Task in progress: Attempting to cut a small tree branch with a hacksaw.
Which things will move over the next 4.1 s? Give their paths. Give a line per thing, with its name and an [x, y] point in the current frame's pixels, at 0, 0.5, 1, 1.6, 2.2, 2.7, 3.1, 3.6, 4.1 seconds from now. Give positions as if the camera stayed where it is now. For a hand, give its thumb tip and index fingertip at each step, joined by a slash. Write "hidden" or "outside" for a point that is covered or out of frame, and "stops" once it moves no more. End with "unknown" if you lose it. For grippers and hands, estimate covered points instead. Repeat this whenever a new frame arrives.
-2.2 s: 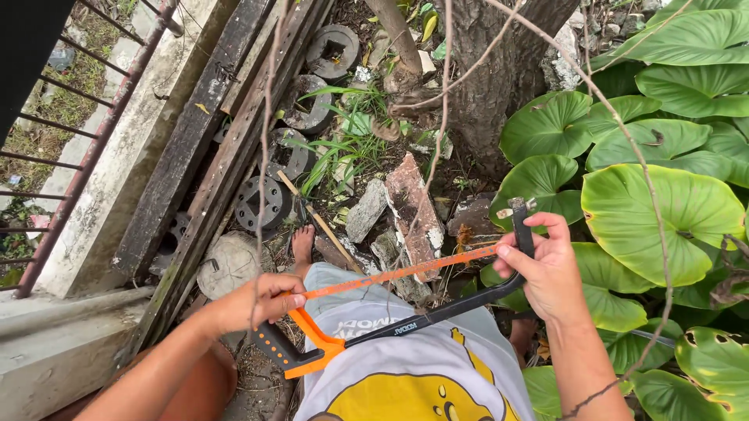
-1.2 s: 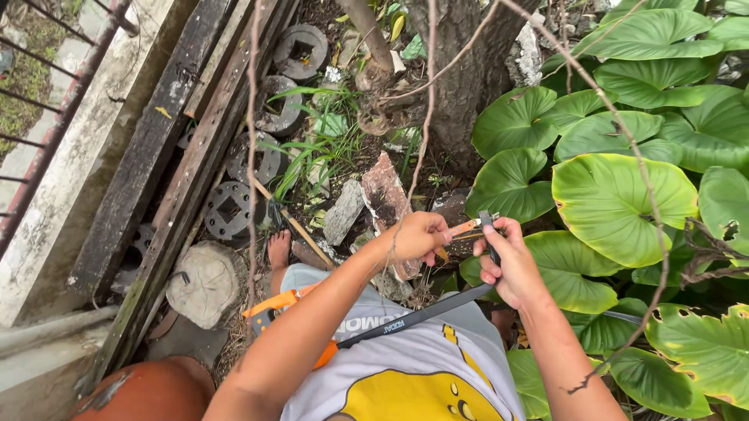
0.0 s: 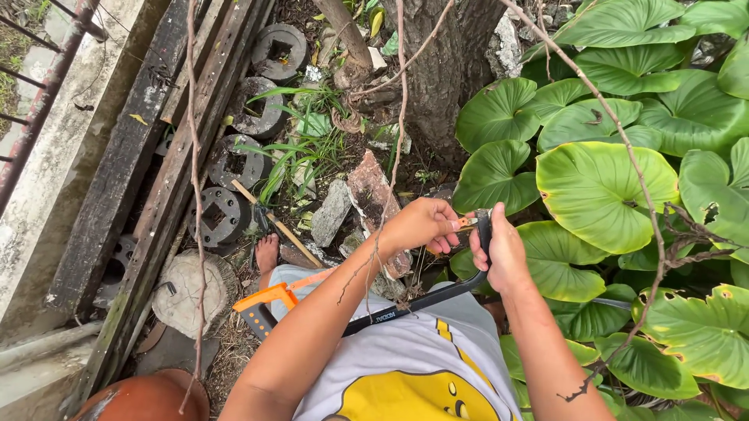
orange and black hacksaw frame: [385, 315] [393, 295] [387, 296] [416, 346] [439, 328] [450, 319] [457, 325] [450, 325] [448, 315]
orange hacksaw blade: [369, 260] [380, 251] [349, 226] [337, 258] [370, 272] [385, 263] [399, 263] [390, 260] [385, 254]
left hand: [458, 225]/[457, 228] [467, 223]/[468, 229] [409, 184]/[410, 187] [389, 252]/[384, 263] [449, 225]/[442, 242] [464, 222]/[456, 234] [475, 233]/[466, 241] [461, 225]/[452, 232] [454, 213]/[445, 221]
right hand: [501, 204]/[471, 218] [485, 213]/[477, 220] [511, 209]/[502, 206] [540, 223]/[527, 221] [538, 207]/[530, 209] [548, 197]/[535, 203] [533, 185]/[533, 209] [538, 194]/[541, 176] [536, 176]/[520, 185]

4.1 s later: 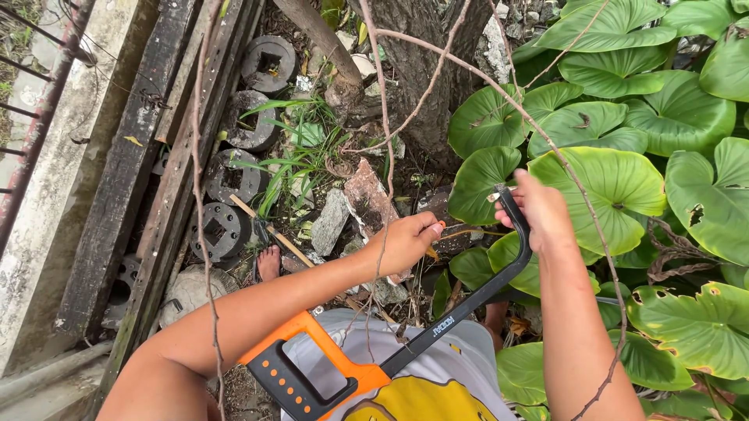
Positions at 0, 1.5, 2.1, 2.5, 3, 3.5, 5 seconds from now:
orange and black hacksaw frame: [444, 326] [454, 322] [455, 324] [433, 314] [428, 315] [424, 321] [422, 323]
orange hacksaw blade: [377, 271] [400, 234] [399, 237] [394, 248] [388, 246] [386, 249] [382, 258]
left hand: [442, 227]/[434, 234] [467, 155]/[468, 158] [467, 165]/[471, 167] [472, 181]/[477, 185] [462, 180]/[465, 179] [457, 183]/[465, 184] [448, 191]/[452, 188]
right hand: [521, 183]/[506, 193] [483, 159]/[487, 178] [492, 145]/[492, 169] [486, 140]/[483, 169] [479, 142]/[477, 171] [479, 145]/[463, 167] [473, 167]/[469, 170]

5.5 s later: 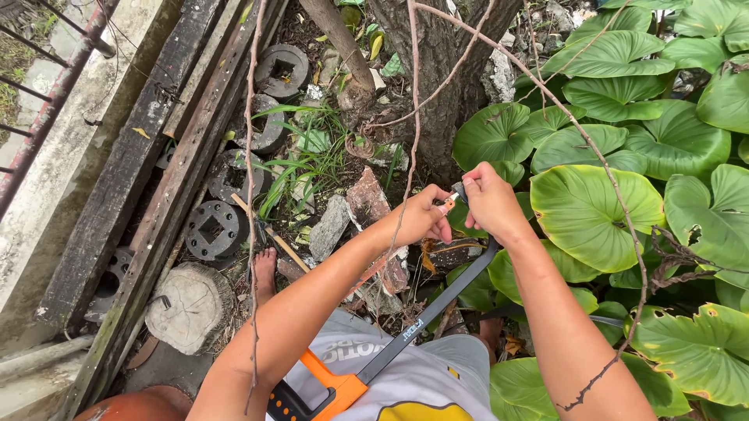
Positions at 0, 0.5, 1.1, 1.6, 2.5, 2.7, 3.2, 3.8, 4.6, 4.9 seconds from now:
left hand: [449, 203]/[452, 203] [443, 205]/[441, 208] [441, 203]/[444, 204] [441, 200]/[445, 203] [437, 201]/[441, 205] [436, 202]/[440, 205] [438, 203]/[439, 203] [429, 214]/[435, 209] [439, 208]/[444, 206] [440, 212]/[447, 208]
right hand: [462, 181]/[466, 182] [449, 194]/[464, 185] [453, 187]/[456, 180] [466, 168]/[464, 182] [466, 184]/[461, 180] [462, 175]/[456, 189] [451, 186]/[453, 182] [448, 188]/[452, 183] [450, 192]/[454, 187] [453, 195]/[458, 190]

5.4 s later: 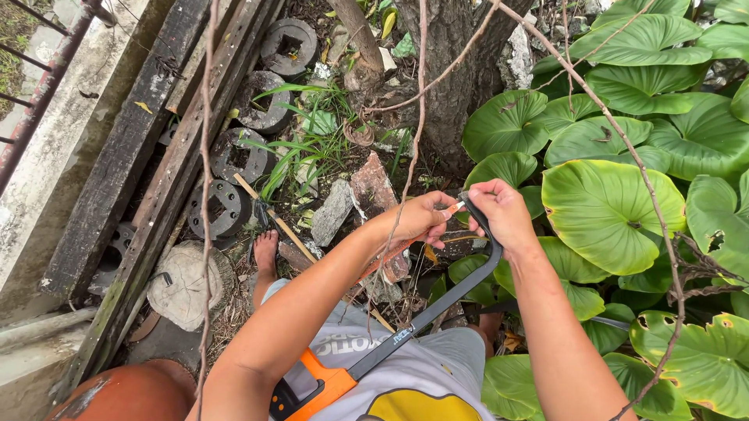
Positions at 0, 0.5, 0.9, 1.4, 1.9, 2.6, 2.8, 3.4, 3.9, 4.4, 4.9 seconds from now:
orange and black hacksaw frame: [403, 336] [398, 331] [415, 338] [424, 352] [428, 338] [430, 333] [432, 332] [422, 338] stops
orange hacksaw blade: [378, 263] [389, 269] [400, 274] [408, 243] [429, 257] [433, 258] [434, 257] [426, 260] stops
left hand: [454, 213]/[460, 212] [458, 217]/[465, 215] [464, 226]/[467, 224] [403, 239]/[390, 262] [332, 278]/[333, 284] [337, 285]/[341, 283] [337, 287]/[344, 286] [327, 291]/[331, 291] stops
right hand: [473, 192]/[473, 193] [486, 196]/[480, 190] [470, 213]/[488, 203] [497, 227]/[512, 214] [522, 229]/[541, 221] [527, 225]/[547, 218] [530, 227]/[543, 218] [549, 230]/[542, 225] [534, 223]/[530, 220] [533, 215]/[542, 236] [540, 217]/[540, 240]

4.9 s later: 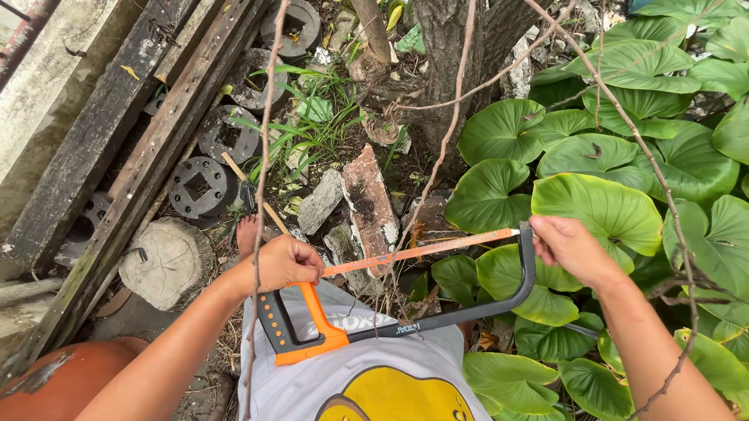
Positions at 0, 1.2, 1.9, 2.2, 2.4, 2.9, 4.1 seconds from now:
right hand: [537, 221]/[534, 243] [542, 245]/[530, 246] [543, 234]/[535, 241] [533, 231]/[537, 241] [545, 239]/[530, 242] [537, 238]/[538, 250] [545, 226]/[538, 251]

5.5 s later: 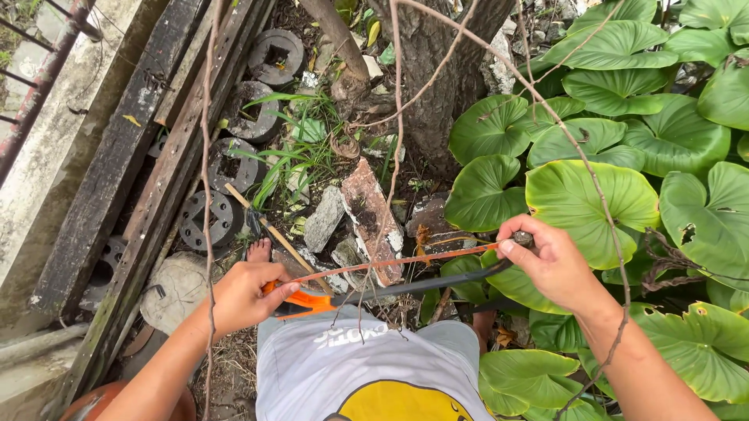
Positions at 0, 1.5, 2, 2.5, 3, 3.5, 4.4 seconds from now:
orange and black hacksaw frame: [396, 289] [490, 309] [463, 319] [438, 339] [430, 339] [432, 342] [440, 333]
orange hacksaw blade: [393, 262] [498, 237] [471, 245] [449, 268] [447, 271] [446, 271] [420, 292]
left hand: [293, 289]/[290, 285] [397, 284]/[405, 286] [375, 262]/[381, 249] [354, 291]/[363, 280] [350, 288]/[355, 274] [347, 287]/[354, 282] [354, 296]/[369, 265]
right hand: [501, 247]/[499, 245] [591, 196]/[588, 198] [575, 230]/[568, 231] [545, 259]/[540, 257] [541, 259]/[537, 259] [535, 261]/[530, 260] [388, 292]/[392, 308]

